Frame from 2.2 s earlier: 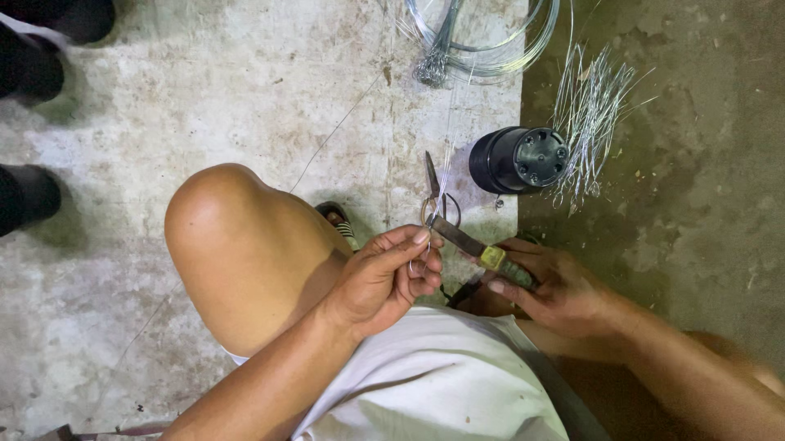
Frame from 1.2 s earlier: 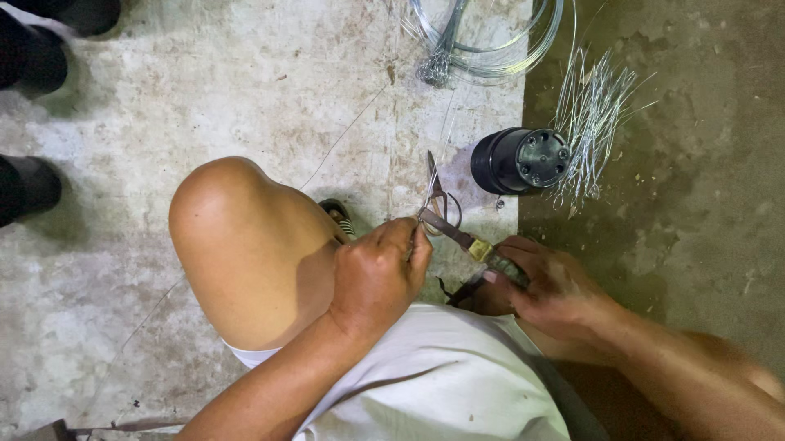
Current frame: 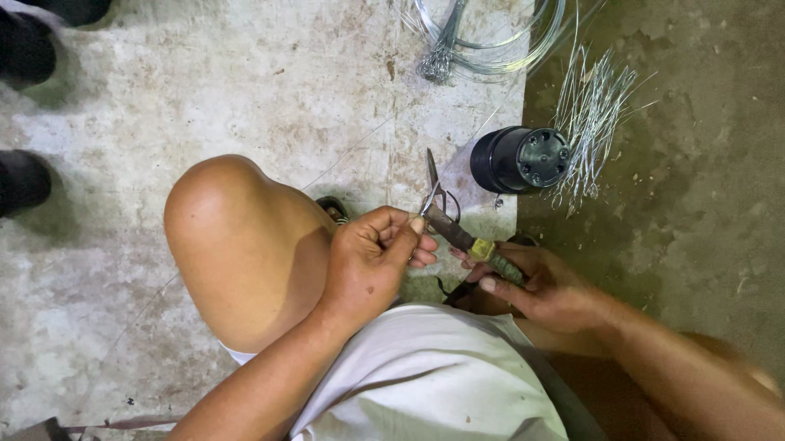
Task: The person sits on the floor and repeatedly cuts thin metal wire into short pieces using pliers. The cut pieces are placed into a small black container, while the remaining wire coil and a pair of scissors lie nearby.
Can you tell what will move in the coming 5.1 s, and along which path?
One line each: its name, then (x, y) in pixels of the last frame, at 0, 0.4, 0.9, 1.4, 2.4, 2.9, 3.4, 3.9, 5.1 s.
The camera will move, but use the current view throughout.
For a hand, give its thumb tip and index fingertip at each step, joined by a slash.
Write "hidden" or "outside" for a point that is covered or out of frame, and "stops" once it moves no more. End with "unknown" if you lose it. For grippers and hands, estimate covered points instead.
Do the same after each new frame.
pliers with yellow and pink handles: (478, 249) (480, 250) (482, 252) (481, 256) (513, 201) (551, 153) (553, 163) stops
thin wire with looped end: (422, 214) (423, 216) (425, 221) (423, 223) (421, 214) (428, 206) (441, 213) (500, 234) (480, 69)
left hand: (419, 224)/(426, 234) (415, 223)/(426, 235) (411, 230)/(428, 241) (407, 233)/(424, 243) (408, 225)/(426, 221) (423, 223)/(429, 220) (438, 238)/(438, 235) (435, 128)/(427, 71) (435, 26)/outside
right hand: (485, 286)/(468, 267) (484, 282)/(466, 263) (482, 288)/(465, 268) (482, 290)/(464, 273) (511, 239)/(517, 238) (542, 179)/(566, 166) (494, 179)/(489, 165) (505, 236)/(487, 234) (479, 72)/(480, 68)

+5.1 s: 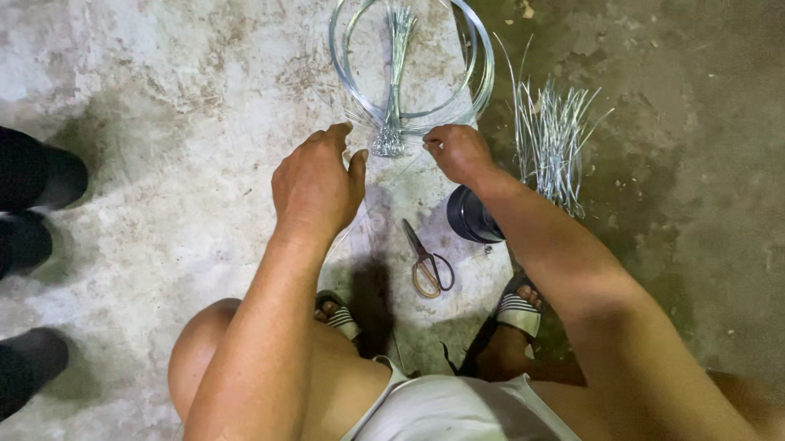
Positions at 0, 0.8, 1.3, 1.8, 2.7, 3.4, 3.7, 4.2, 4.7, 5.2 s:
thin wire with looped end: (427, 142) (414, 155) (401, 167) (547, 218) (495, 264) (511, 219) (512, 223) (495, 222) (445, 264) (482, 274)
left hand: (361, 154)/(347, 126) (367, 149)/(351, 128) (296, 108)/(304, 103) (259, 132)/(258, 109) (438, 188)/(453, 176) (494, 230)/(492, 221) (501, 238)/(499, 230) (484, 220)/(489, 215) (451, 195)/(462, 190) (398, 178)/(416, 176)
right hand: (426, 145)/(426, 140) (387, 148)/(386, 134) (409, 180)/(404, 169) (558, 217)/(565, 209) (499, 275)/(491, 255) (525, 246)/(535, 215) (525, 245)/(533, 214) (510, 255)/(525, 217) (445, 280)/(443, 269) (498, 288)/(503, 280)

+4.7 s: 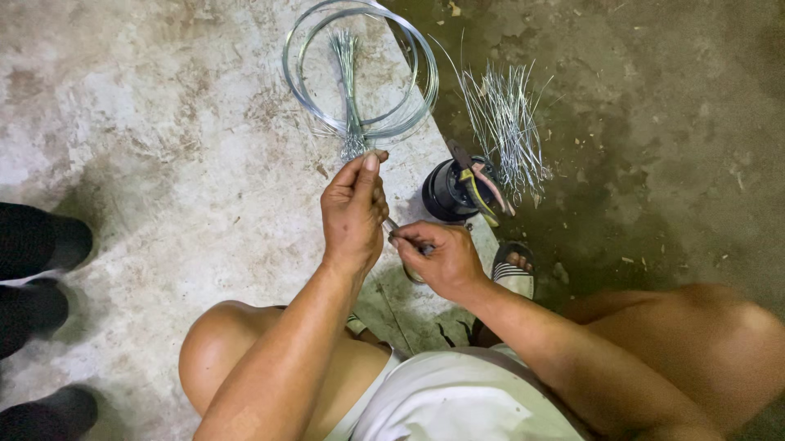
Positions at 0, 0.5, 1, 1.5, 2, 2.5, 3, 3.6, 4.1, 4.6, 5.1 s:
thin wire with looped end: (390, 228) (408, 220) (446, 221) (448, 218) (459, 188) (447, 210) (439, 211) (444, 216) (443, 227) (452, 229) (445, 239)
left hand: (372, 162)/(385, 158) (303, 149)/(321, 145) (231, 164)/(248, 172) (221, 168)/(241, 178) (360, 172)/(349, 160) (442, 217)/(437, 205) (432, 213)/(432, 214) (436, 217)/(436, 214) (440, 220)/(434, 238) (444, 229)/(442, 229) (443, 234)/(439, 251)
right hand: (398, 245)/(396, 236) (434, 234)/(437, 225) (475, 232)/(482, 223) (478, 230)/(484, 224) (474, 197)/(476, 199) (454, 216)/(453, 217) (451, 222)/(442, 221) (448, 222)/(444, 223) (453, 238)/(457, 228) (466, 232)/(461, 241) (455, 251)/(456, 238)

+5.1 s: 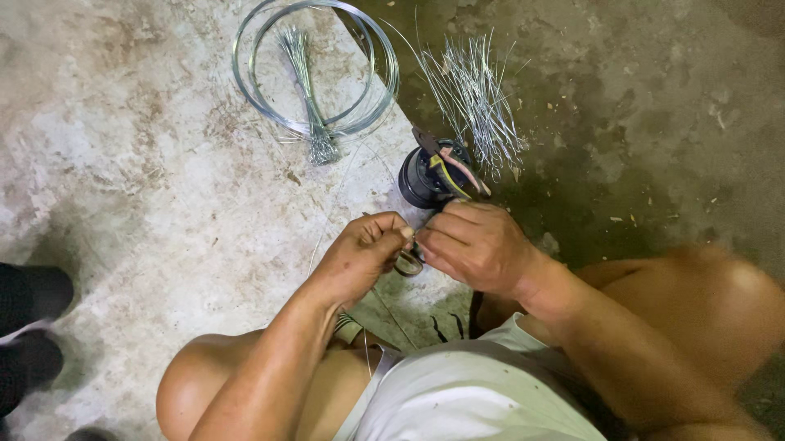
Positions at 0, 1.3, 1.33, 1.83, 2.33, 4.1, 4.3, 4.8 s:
thin wire with looped end: (415, 236) (418, 246) (418, 247) (416, 203) (407, 208) (588, 95) (404, 151) (289, 139)
left hand: (413, 231)/(412, 248) (413, 243)/(414, 256) (413, 241)/(414, 255) (390, 218)/(382, 194) (396, 213)/(396, 201) (368, 202)/(342, 153) (342, 185)/(310, 133) (286, 145)/(287, 137)
right hand: (426, 248)/(424, 236) (429, 255)/(434, 247) (429, 253)/(433, 245) (428, 212)/(424, 208) (417, 217)/(417, 215) (657, 77)/(660, 113) (435, 117)/(452, 144) (367, 165)/(358, 165)

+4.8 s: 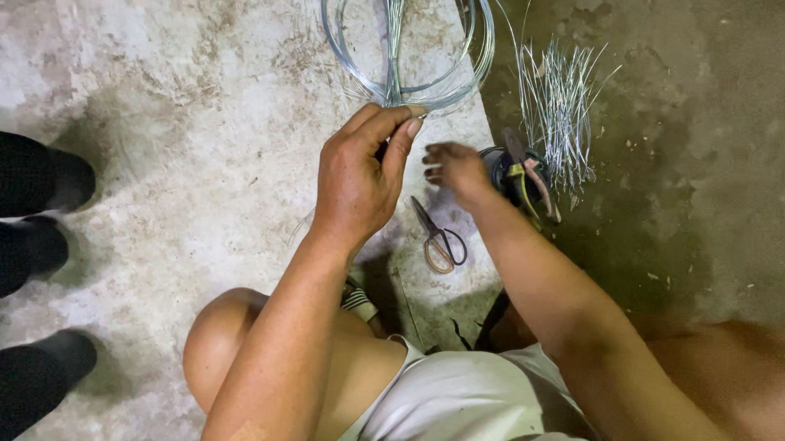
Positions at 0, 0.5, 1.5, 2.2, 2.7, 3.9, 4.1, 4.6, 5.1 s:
thin wire with looped end: (420, 116) (417, 91) (392, 100) (458, 136) (465, 149) (496, 216) (488, 210) (449, 209) (399, 205)
straight thin wire strand: (303, 224) (307, 177) outside hidden hidden hidden hidden hidden hidden
left hand: (415, 122)/(416, 112) (407, 102)/(409, 93) (388, 107)/(391, 100) (449, 149)/(460, 141) (456, 163)/(464, 159) (502, 210)/(500, 201) (492, 199)/(490, 194) (429, 151)/(443, 131) (303, 108)/(324, 90)
right hand: (434, 147)/(423, 144) (370, 160)/(368, 147) outside (525, 227)/(519, 212) (533, 242)/(530, 229) (497, 242)/(504, 238) (491, 239)/(501, 239) (469, 245)/(471, 234) (448, 273)/(449, 267)

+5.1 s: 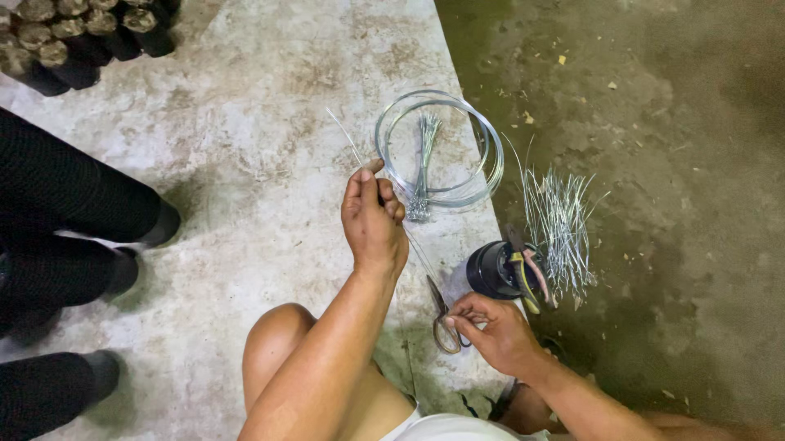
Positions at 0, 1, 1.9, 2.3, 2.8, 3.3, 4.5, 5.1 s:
thin wire with looped end: (417, 251) (415, 255) (425, 261) (431, 260) (477, 275) (494, 303) (500, 298) (495, 276)
straight thin wire strand: (411, 241) (410, 245) (413, 247) (410, 238) (460, 262) (400, 272) (488, 296) (483, 276)
left hand: (367, 172)/(381, 166) (367, 168)/(380, 157) (360, 169)/(375, 160) (356, 170)/(370, 160) (468, 267)/(462, 250) (475, 308)/(488, 299) (493, 299)/(495, 293) (475, 281)/(474, 280)
right hand: (450, 322)/(452, 318) (448, 331)/(448, 330) (469, 303)/(453, 305) (475, 298)/(468, 306) (496, 286)/(492, 292) (499, 308)/(496, 314) (531, 299)/(515, 303) (520, 290)/(517, 285)

